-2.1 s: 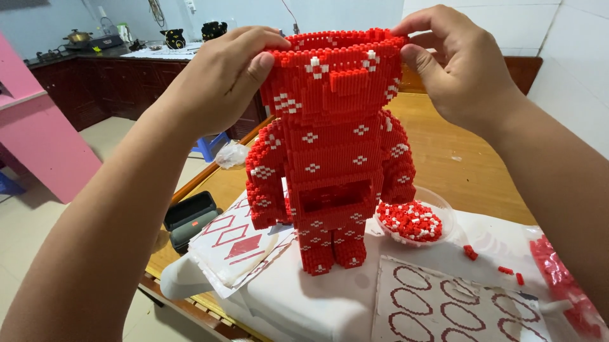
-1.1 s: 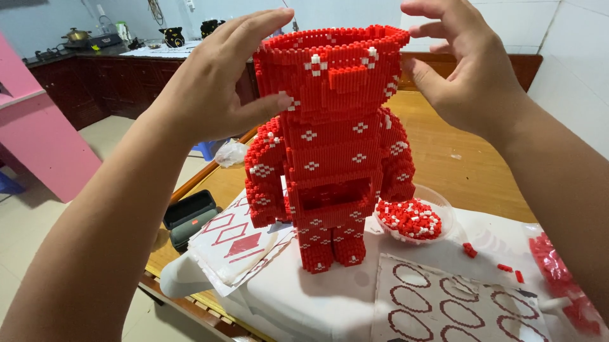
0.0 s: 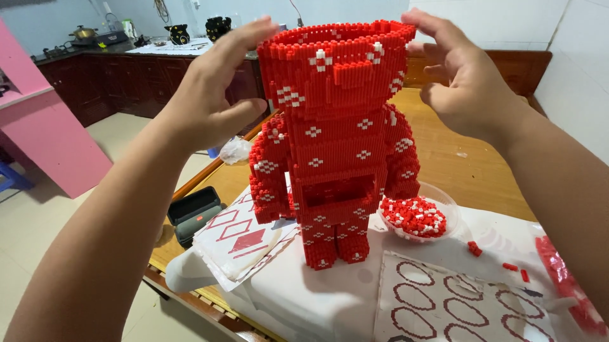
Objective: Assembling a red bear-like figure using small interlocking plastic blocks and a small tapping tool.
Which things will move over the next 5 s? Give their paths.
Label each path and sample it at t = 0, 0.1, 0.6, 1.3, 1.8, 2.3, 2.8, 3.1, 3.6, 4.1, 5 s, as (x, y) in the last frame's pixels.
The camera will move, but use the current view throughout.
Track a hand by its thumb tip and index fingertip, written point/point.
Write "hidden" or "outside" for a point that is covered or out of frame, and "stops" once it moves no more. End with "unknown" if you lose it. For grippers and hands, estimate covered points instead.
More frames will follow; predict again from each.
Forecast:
left hand: (256, 102)/(275, 30) (258, 108)/(277, 38) (263, 106)/(277, 38) (267, 105)/(284, 36) (267, 101)/(283, 37) (271, 98)/(278, 43) (259, 61)/(278, 43) (271, 51)/(275, 44) (270, 50)/(272, 43) (270, 52)/(273, 43) (248, 38)/(262, 20)
right hand: (429, 88)/(402, 21) (429, 88)/(401, 23) (420, 91)/(400, 23) (413, 91)/(398, 21) (419, 95)/(399, 21) (412, 94)/(397, 19) (422, 27)/(395, 22) (409, 30)/(398, 20) (403, 28)/(394, 19) (408, 30)/(400, 21) (442, 37)/(410, 17)

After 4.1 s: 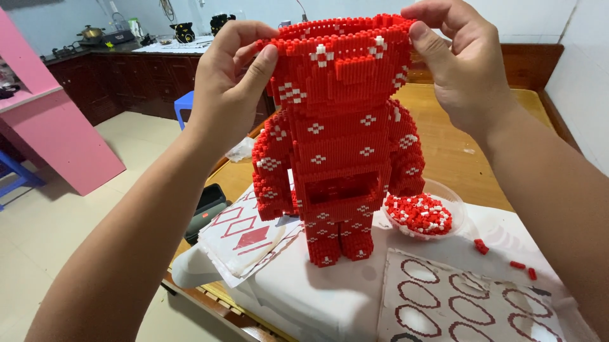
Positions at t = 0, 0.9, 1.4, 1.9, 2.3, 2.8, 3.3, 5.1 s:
red ring of interlocking blocks: (339, 29) (339, 30) (340, 30) (340, 31) (341, 31) (342, 30) (342, 31) (602, 257)
left hand: (271, 49)/(274, 40) (248, 35)/(263, 17) (257, 47)/(278, 39) (263, 59)/(278, 40) (275, 73)/(278, 37) (283, 83)/(294, 34) (302, 106)/(307, 34) unknown
right hand: (413, 24)/(405, 15) (448, 32)/(415, 11) (438, 41)/(402, 20) (435, 43)/(401, 20) (433, 59)/(403, 22) (439, 69)/(395, 18) (421, 65)/(384, 23) outside

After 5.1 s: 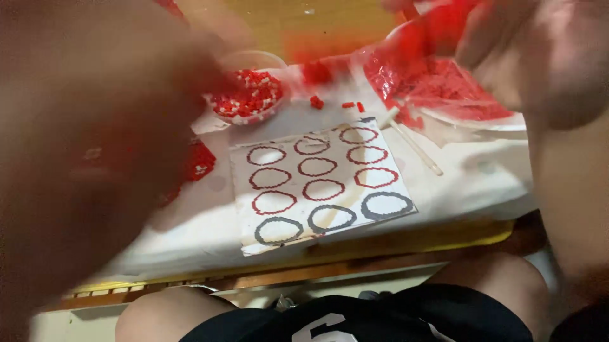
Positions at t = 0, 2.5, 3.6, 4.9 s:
red ring of interlocking blocks: (352, 43) (331, 171) (321, 159) (334, 141)
right hand: outside/(448, 37) (376, 169)/(377, 163) (337, 150)/(357, 148) (344, 115)/(343, 101)

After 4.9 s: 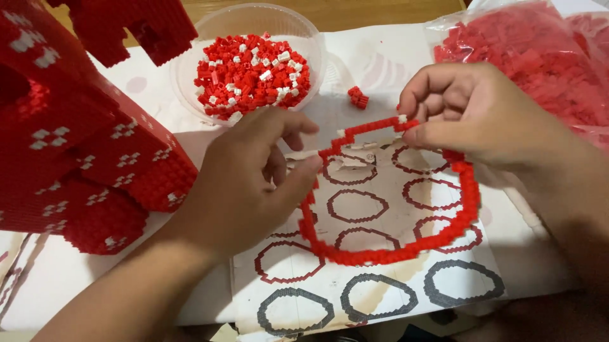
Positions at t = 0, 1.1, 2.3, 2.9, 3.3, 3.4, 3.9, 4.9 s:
red ring of interlocking blocks: (388, 190) (385, 186) (403, 192) (423, 221) (420, 220) (419, 218) (412, 213) (393, 189)
left hand: (313, 159)/(317, 134) (311, 156)/(332, 166) (321, 201)/(332, 203) (310, 182)/(339, 192) (311, 183)/(336, 196) (313, 183)/(338, 194) (316, 175)/(335, 190) (320, 163)/(341, 173)
right hand: (401, 140)/(404, 119) (405, 122)/(396, 126) (432, 125)/(433, 132) (434, 139)/(379, 132) (429, 142)/(378, 135) (427, 140)/(377, 133) (436, 136)/(384, 126) (406, 115)/(393, 118)

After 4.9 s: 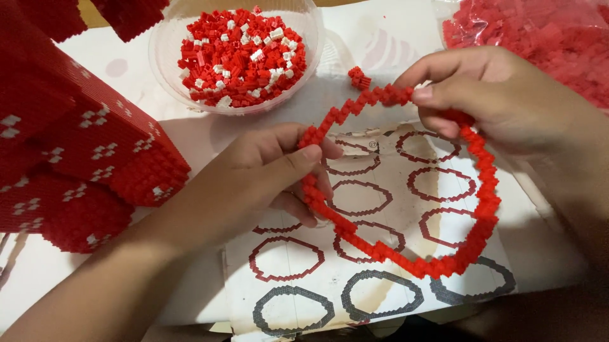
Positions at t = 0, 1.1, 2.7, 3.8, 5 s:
red ring of interlocking blocks: (400, 179) (385, 244) hidden hidden hidden
left hand: (320, 150)/(343, 162) (322, 165)/(356, 164) unknown
right hand: (415, 96)/(400, 100) (414, 155)/(390, 152) unknown

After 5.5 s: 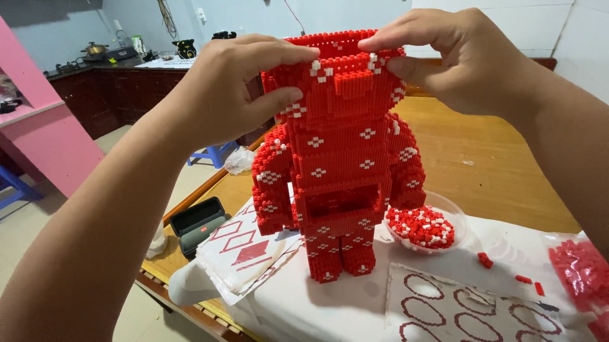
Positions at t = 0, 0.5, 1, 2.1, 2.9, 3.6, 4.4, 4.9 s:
left hand: (297, 94)/(315, 56) (290, 71)/(318, 56) (291, 68)/(320, 55) (295, 81)/(320, 57) (298, 82)/(319, 59) (302, 80)/(320, 58) (301, 80)/(321, 58) (294, 101)/(318, 56)

